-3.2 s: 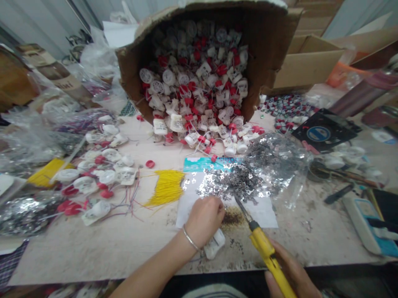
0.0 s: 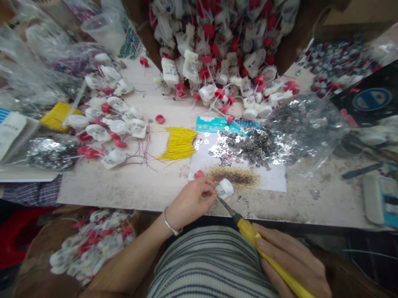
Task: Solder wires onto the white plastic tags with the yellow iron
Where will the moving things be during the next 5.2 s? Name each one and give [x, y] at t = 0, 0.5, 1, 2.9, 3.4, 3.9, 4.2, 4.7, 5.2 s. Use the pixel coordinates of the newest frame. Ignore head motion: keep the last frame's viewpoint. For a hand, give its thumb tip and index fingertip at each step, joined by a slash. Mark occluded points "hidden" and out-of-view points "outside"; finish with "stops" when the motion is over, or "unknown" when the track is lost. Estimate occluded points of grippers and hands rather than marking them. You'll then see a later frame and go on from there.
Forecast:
yellow soldering iron: [261, 247] [266, 248] hidden [257, 194] [257, 195] [272, 201] [277, 208] [294, 217] [271, 207]
white plastic tag with red cap: [251, 110] [251, 110] [251, 110] [251, 110] [251, 110] [251, 110] [243, 101] [221, 73] [222, 132]

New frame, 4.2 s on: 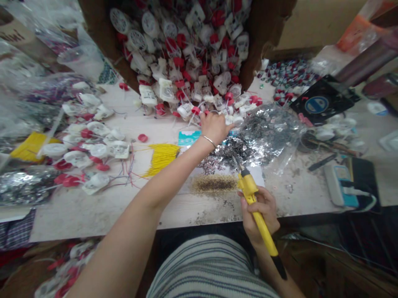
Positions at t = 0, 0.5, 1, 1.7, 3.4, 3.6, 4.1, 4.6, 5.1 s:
yellow soldering iron: [255, 207] [269, 213] [249, 207] [223, 194] [261, 245] [259, 245] [257, 244] [261, 226] [230, 198]
white plastic tag with red cap: [217, 116] [189, 98] [198, 144] [207, 196] [212, 191] stops
left hand: [233, 125]/[223, 123] [203, 94]/[198, 98] unknown
right hand: [243, 202]/[248, 212] [256, 207]/[262, 221] [237, 202]/[242, 212] [213, 198]/[215, 201] [263, 253]/[260, 237] [263, 257]/[256, 240] [260, 253]/[255, 235] [256, 233]/[279, 219] [221, 195]/[220, 198]

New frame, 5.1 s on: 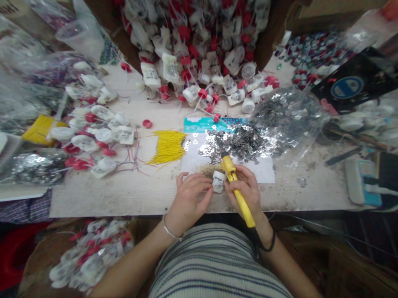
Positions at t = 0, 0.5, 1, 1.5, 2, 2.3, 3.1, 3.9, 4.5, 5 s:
yellow soldering iron: [236, 189] [238, 198] [254, 218] [252, 217] [249, 217] [255, 221] [244, 170] [251, 197] [258, 223] [253, 203]
white plastic tag with red cap: [218, 181] [213, 191] [216, 195] stops
left hand: [212, 189]/[214, 192] [210, 179]/[212, 181] [208, 175]/[209, 179] [208, 176]/[209, 180] [208, 177]/[209, 180] [210, 177]/[209, 181] [178, 155]/[178, 154] [218, 170]/[218, 175] [218, 170]/[218, 175] [214, 177]/[215, 171]
right hand: [227, 185]/[226, 188] [229, 196]/[230, 198] [255, 224]/[250, 209] [253, 220]/[246, 207] [250, 222]/[243, 209] [249, 219]/[249, 208] [240, 174]/[234, 168] unknown

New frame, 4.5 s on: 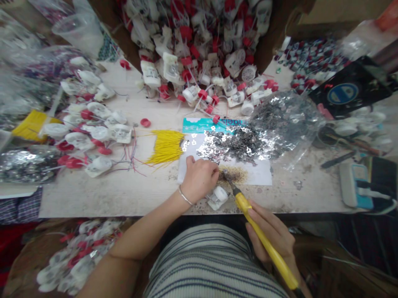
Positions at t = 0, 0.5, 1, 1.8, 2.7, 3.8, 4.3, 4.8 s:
yellow soldering iron: [255, 225] [251, 206] [238, 202] [231, 191] [253, 221] [250, 218] [233, 199] [241, 186]
white plastic tag with red cap: [217, 198] [217, 198] [215, 197] [211, 181] [209, 188] [210, 188] [207, 196] hidden
left hand: [216, 171]/[216, 177] [212, 178]/[213, 173] [203, 169]/[207, 164] [210, 192]/[214, 192] [205, 195]/[207, 196] [206, 193]/[207, 198] [214, 208]/[208, 183] unknown
right hand: [252, 224]/[250, 214] [239, 198]/[237, 203] [223, 201]/[229, 206] [219, 190]/[224, 196] [246, 218]/[252, 209] [241, 215]/[241, 216] [218, 195]/[225, 203] [230, 185]/[235, 191]

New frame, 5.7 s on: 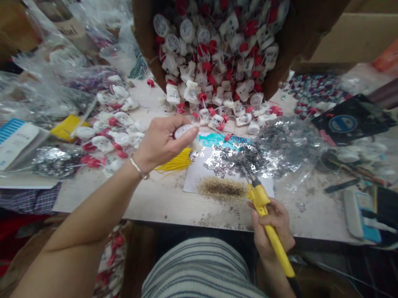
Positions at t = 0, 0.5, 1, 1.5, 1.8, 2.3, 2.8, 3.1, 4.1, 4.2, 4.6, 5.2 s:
yellow soldering iron: [266, 220] [247, 212] [235, 207] [231, 206] [236, 210] [240, 211] [254, 254] [252, 254] [239, 214] [244, 215] [258, 232] [252, 229]
white plastic tag with red cap: [186, 133] [211, 197] [210, 197] [210, 194] [210, 196] [211, 195] [213, 193] [213, 193] [219, 202] [217, 206] stops
left hand: [198, 132]/[191, 135] [216, 186]/[204, 184] [196, 210]/[197, 212] [207, 203]/[203, 201] [202, 194]/[200, 187] [204, 205]/[206, 204] [206, 200]/[206, 202] [206, 199]/[208, 202] [210, 192]/[212, 191] [213, 187]/[215, 187] [216, 181]/[214, 186] [216, 181]/[214, 186]
right hand: [253, 214]/[259, 226] [235, 207]/[239, 215] [223, 203]/[228, 210] [212, 203]/[221, 207] [211, 214]/[227, 211] [226, 206]/[231, 209] [257, 259]/[251, 245] [257, 258]/[247, 242] [228, 204]/[229, 208] [234, 211]/[237, 209] [253, 233]/[254, 220] [249, 231]/[246, 217]

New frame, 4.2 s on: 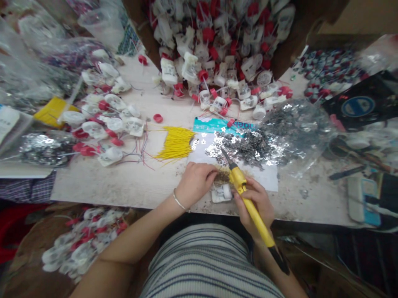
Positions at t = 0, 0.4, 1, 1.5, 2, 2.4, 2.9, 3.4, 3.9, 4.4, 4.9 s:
yellow soldering iron: [248, 202] [262, 218] [256, 216] [239, 203] [254, 175] [263, 192] [271, 207] [267, 231] [264, 230] [254, 211] [245, 197]
left hand: [216, 175]/[218, 175] [218, 169]/[216, 174] [218, 168]/[216, 174] [218, 169]/[215, 175] [180, 149]/[180, 146] [184, 147]/[186, 148] [229, 166]/[225, 173] [222, 173]/[220, 177] [222, 173]/[219, 179] [219, 181]/[221, 184] [198, 187]/[205, 183]
right hand: [238, 198]/[241, 197] [257, 219]/[258, 207] [253, 217]/[250, 204] [228, 198]/[230, 202] [247, 175]/[244, 170] [252, 184]/[252, 188] [258, 196]/[262, 200] [261, 230]/[264, 218] [259, 226]/[259, 215] [243, 201]/[245, 209] [229, 192]/[236, 197]

